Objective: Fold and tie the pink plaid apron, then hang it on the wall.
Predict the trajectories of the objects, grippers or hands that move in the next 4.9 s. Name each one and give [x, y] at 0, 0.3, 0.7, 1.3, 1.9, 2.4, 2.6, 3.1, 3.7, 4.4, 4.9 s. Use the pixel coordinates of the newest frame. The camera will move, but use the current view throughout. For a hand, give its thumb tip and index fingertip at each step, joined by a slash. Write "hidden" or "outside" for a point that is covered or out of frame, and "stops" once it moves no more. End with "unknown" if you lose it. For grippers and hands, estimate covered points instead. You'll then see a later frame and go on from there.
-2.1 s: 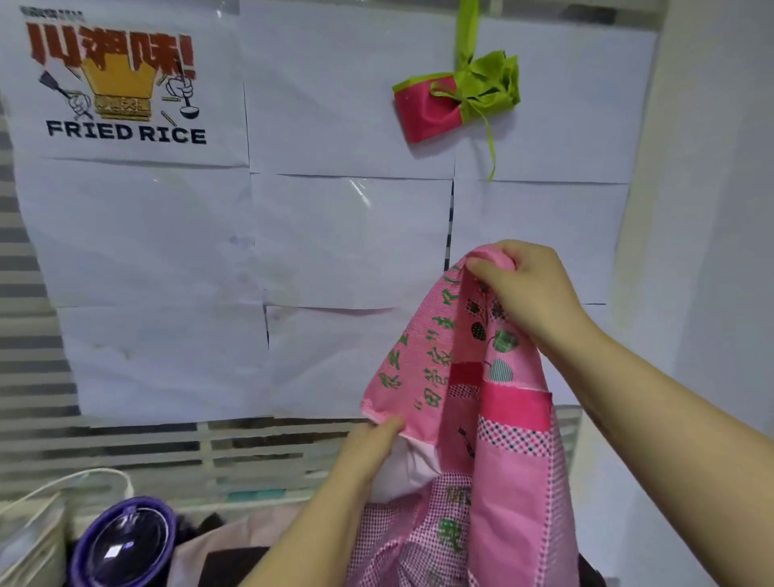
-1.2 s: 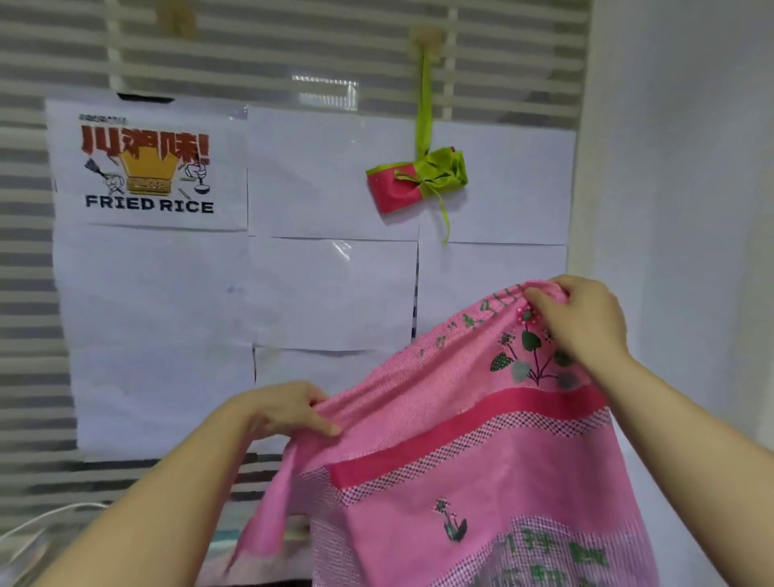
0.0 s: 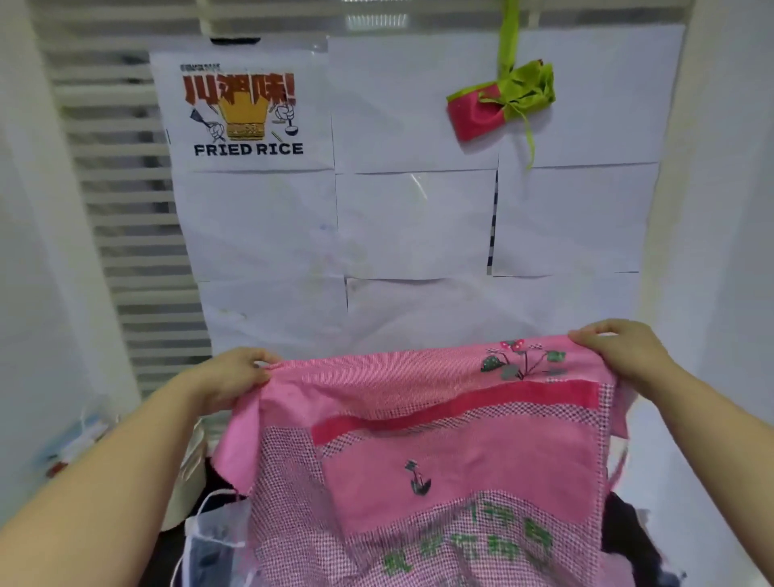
pink plaid apron: [435, 466] [407, 510] [410, 496] [450, 410] [458, 392] [442, 352] [430, 452] outside outside outside [431, 561]
left hand: [265, 381]/[282, 376] [264, 398]/[281, 396] [309, 399]/[300, 425] [345, 311]/[341, 316] [328, 294]/[319, 312] [314, 334]/[321, 322] [308, 499]/[303, 510] outside [371, 522]/[360, 508] outside [377, 396]/[389, 398]
right hand: [568, 336]/[575, 342] [528, 374]/[536, 379] [545, 373]/[583, 383] [620, 323]/[608, 331] [592, 317]/[594, 330] [599, 335]/[590, 327] [556, 480]/[566, 495] outside [471, 507]/[494, 487] [493, 579]/[494, 579] [460, 379]/[457, 391]

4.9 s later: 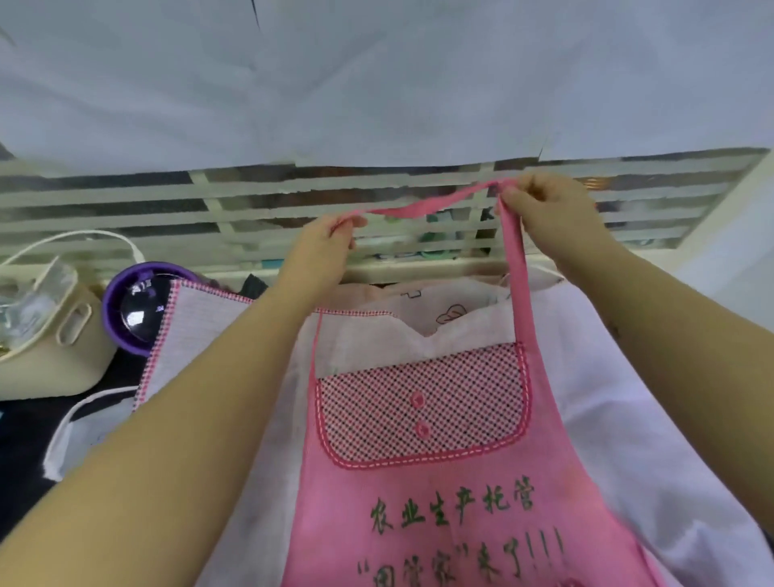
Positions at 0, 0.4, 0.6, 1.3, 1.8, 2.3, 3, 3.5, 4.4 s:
pink plaid apron: [435, 460] [436, 417] [435, 426] [441, 424] [445, 429] [433, 393] [418, 421] [418, 448] [447, 462]
left hand: [345, 216]/[367, 217] [370, 235]/[385, 239] [379, 296]/[387, 301] [360, 251]/[364, 272] [361, 253]/[362, 267] [353, 181]/[364, 181] [453, 387]/[438, 359] [452, 408]/[454, 375] [529, 519]/[497, 458]
right hand: [504, 183]/[493, 206] [485, 237]/[484, 250] [499, 267]/[495, 272] [520, 340]/[539, 344] [471, 311]/[489, 305] [492, 202]/[491, 207] [466, 269]/[467, 257] [588, 430]/[583, 424] outside

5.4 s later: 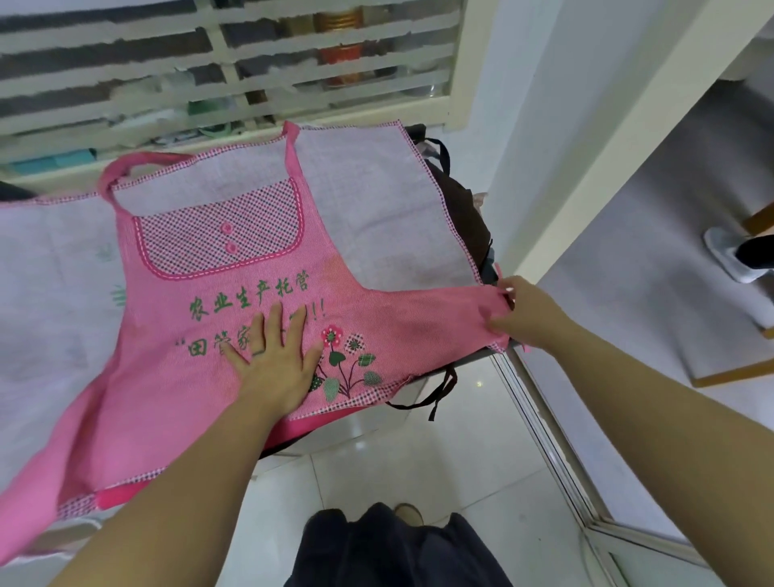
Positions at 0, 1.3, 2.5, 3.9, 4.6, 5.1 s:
pink plaid apron: [242, 303] [247, 303] [242, 304] [205, 323] [134, 353] [115, 352]
left hand: [316, 337]/[299, 302] [318, 337]/[299, 302] [315, 337]/[298, 301] [101, 511]/[84, 465] outside [12, 518]/outside
right hand: [482, 317]/[494, 283] [476, 312]/[462, 324] [510, 248]/[492, 248] [174, 456]/[169, 439] outside outside

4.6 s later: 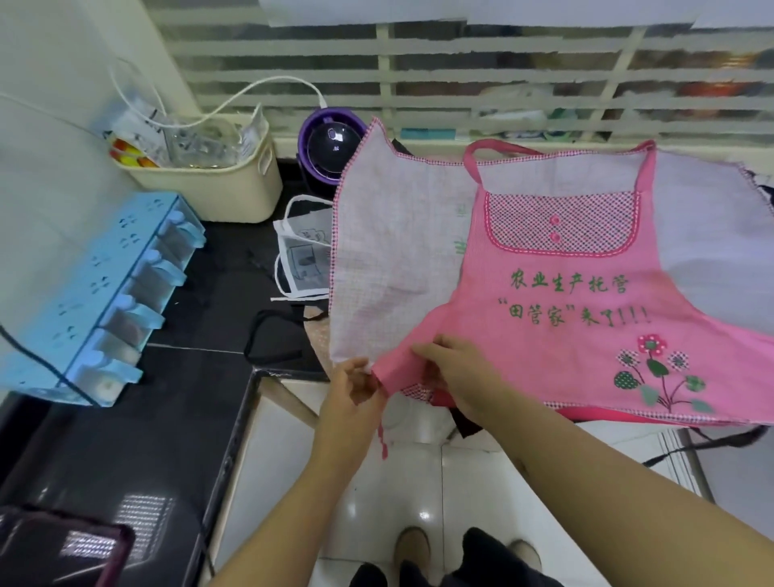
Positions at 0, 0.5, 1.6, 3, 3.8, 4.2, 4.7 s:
pink plaid apron: [556, 290] [555, 284] [548, 290] [548, 291] [552, 284] [571, 283] [583, 269]
left hand: [386, 385]/[371, 359] [409, 377]/[375, 363] [351, 340]/[354, 331] [484, 421]/[516, 384] [543, 432]/[541, 379] [576, 380]/[555, 361] [492, 372]/[508, 331]
right hand: [411, 345]/[411, 353] [422, 319]/[417, 324] [423, 411]/[439, 350] [627, 438]/[628, 399] [693, 431]/[674, 374] [641, 428]/[617, 366] [740, 322]/[707, 297]

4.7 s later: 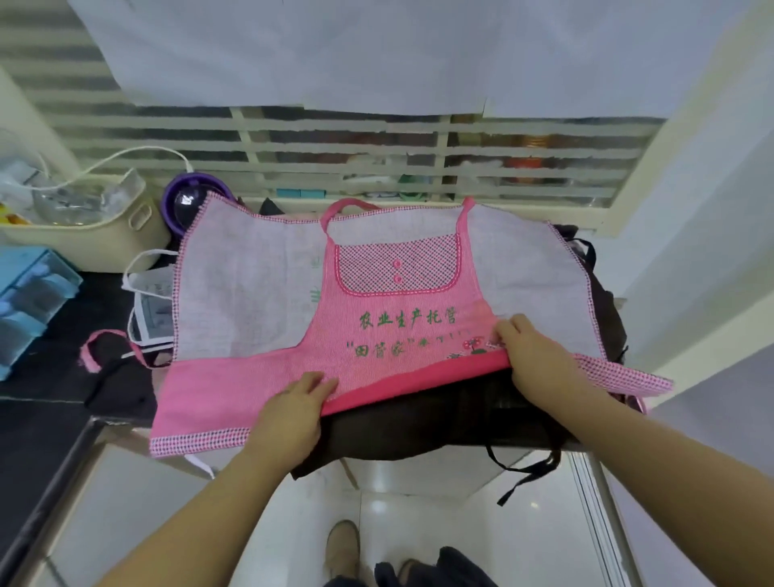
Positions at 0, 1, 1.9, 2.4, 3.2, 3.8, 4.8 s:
pink plaid apron: [393, 315] [369, 343] [383, 322] [376, 321] [368, 316] [371, 312] [349, 312]
left hand: [309, 413]/[336, 373] [279, 292]/[297, 289] [298, 287]/[283, 285] [216, 272]/[215, 275] [198, 297]/[177, 302] [210, 298]/[209, 301] [185, 328]/[178, 320]
right hand: [517, 359]/[496, 337] [486, 290]/[482, 290] [458, 251]/[458, 251] [339, 325]/[351, 286] [333, 328]/[350, 287] [332, 324]/[342, 284] [294, 315]/[290, 290]

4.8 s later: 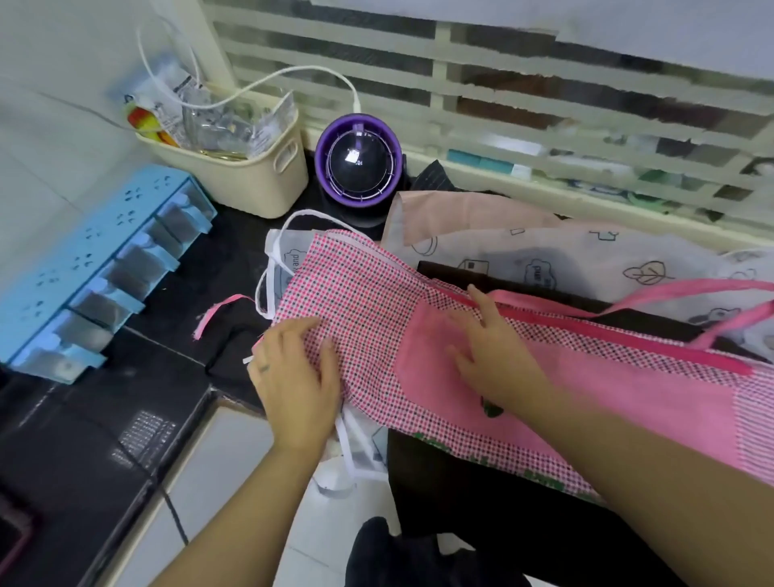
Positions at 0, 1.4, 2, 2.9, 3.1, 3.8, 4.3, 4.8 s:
pink plaid apron: [532, 375] [513, 400] [518, 405] [535, 417] [530, 421] [526, 414] [537, 414] [556, 421]
left hand: [323, 335]/[316, 322] [536, 378]/[527, 333] [565, 389]/[551, 334] [466, 329]/[468, 299] [454, 314]/[454, 307] [439, 307]/[442, 299] [520, 393]/[510, 345] [516, 499]/[510, 442]
right hand: [447, 343]/[445, 303] [659, 429]/[682, 393] [737, 427]/outside [634, 376]/[634, 341] [669, 374]/[664, 368] [726, 400]/[752, 383] [648, 410]/[674, 364] [603, 546]/[587, 463]

